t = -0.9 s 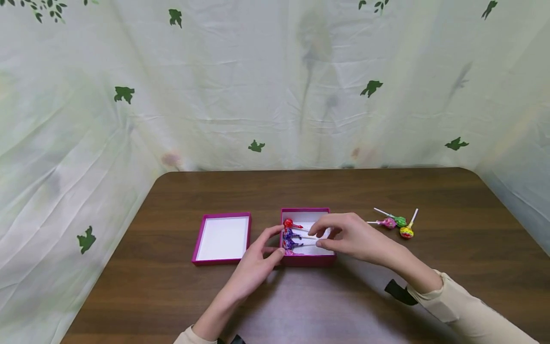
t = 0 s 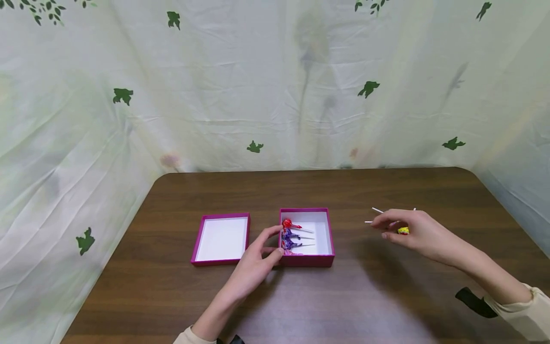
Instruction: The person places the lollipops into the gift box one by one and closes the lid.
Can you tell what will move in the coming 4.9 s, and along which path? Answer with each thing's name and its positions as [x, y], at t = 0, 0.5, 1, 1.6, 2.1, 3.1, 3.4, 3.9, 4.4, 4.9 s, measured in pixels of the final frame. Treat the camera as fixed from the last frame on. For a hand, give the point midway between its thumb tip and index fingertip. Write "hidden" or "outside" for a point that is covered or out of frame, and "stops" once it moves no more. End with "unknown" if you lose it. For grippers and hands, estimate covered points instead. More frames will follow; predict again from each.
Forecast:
yellow lollipop: [404, 230] [404, 230] [404, 232] [408, 237] [405, 237] [380, 230] [375, 225] [360, 224] [343, 223] [324, 221]
right hand: [369, 233] [391, 231] [394, 231] [394, 239] [391, 240] [367, 233] [362, 229] [348, 228] [332, 227] [314, 225]

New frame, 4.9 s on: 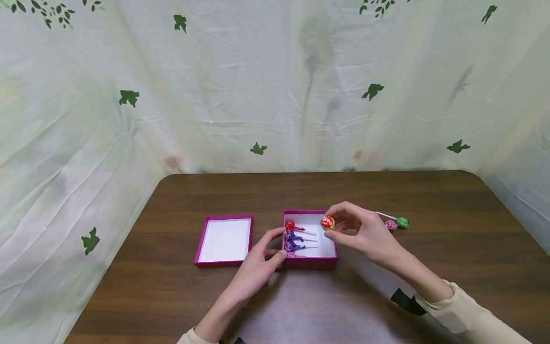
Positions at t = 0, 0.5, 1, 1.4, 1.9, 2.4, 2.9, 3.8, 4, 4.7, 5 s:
yellow lollipop: [328, 223] [310, 227] [306, 229] [304, 229] [301, 230] [300, 231] stops
right hand: [318, 227] [301, 230] [296, 231] [294, 231] [291, 230] [293, 231] [293, 230] [314, 224] [331, 224] [376, 223] [380, 225]

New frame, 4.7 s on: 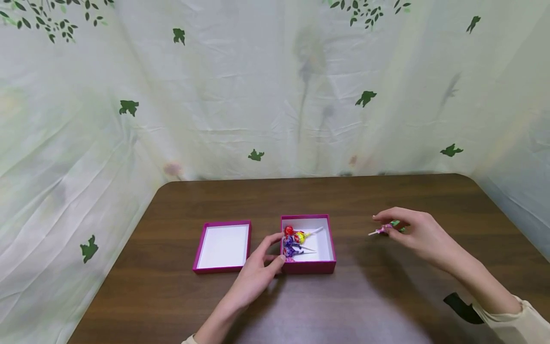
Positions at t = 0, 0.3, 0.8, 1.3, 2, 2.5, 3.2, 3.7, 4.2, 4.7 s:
pink lollipop: [385, 229] [385, 229] [386, 230] [384, 233] [378, 236] [378, 235] [381, 247] [379, 245] [370, 239] [356, 232]
right hand: [372, 226] [375, 228] [372, 228] [371, 231] [370, 240] [369, 243] [371, 249] [366, 247] [359, 243] [345, 235]

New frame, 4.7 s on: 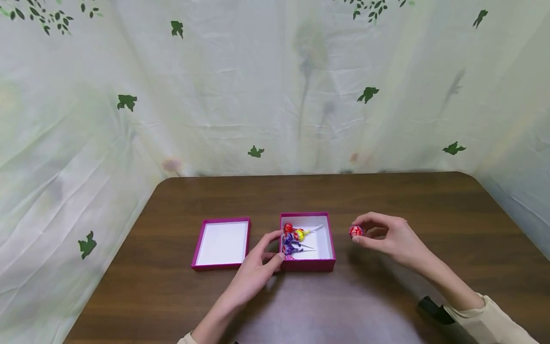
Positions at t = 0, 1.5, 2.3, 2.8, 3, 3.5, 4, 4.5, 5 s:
pink lollipop: [356, 231] [303, 235] [297, 241] [297, 244] [298, 245] [299, 246] stops
right hand: [345, 234] [293, 237] [289, 244] [292, 244] [292, 243] [294, 243] [294, 235] [324, 232] [364, 227]

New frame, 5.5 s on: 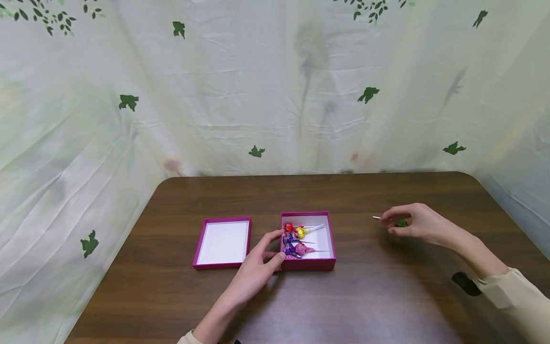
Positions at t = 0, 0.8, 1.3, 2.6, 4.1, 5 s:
green lollipop: [401, 224] [392, 230] [392, 230] [381, 228] [344, 214] [306, 241]
right hand: [376, 227] [381, 229] [381, 231] [369, 231] [335, 219] [298, 243]

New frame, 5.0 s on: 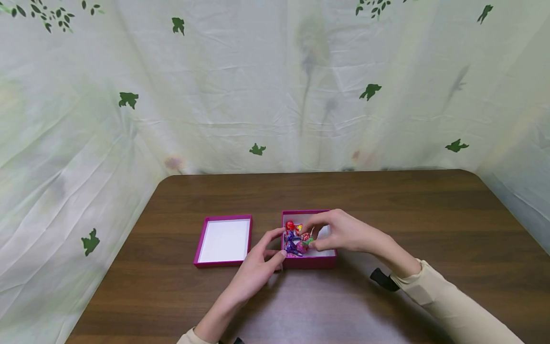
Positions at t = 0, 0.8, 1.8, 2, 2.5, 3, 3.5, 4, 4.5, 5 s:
green lollipop: [307, 240] [305, 250] stops
left hand: [278, 239] [279, 240] [279, 240] [279, 240] [279, 239] [279, 240] [279, 239] [264, 240] [211, 232] [189, 239]
right hand: [299, 241] [296, 252] [299, 250] [300, 249] [300, 253] [297, 249] [303, 238] [296, 245] [249, 253] [232, 247]

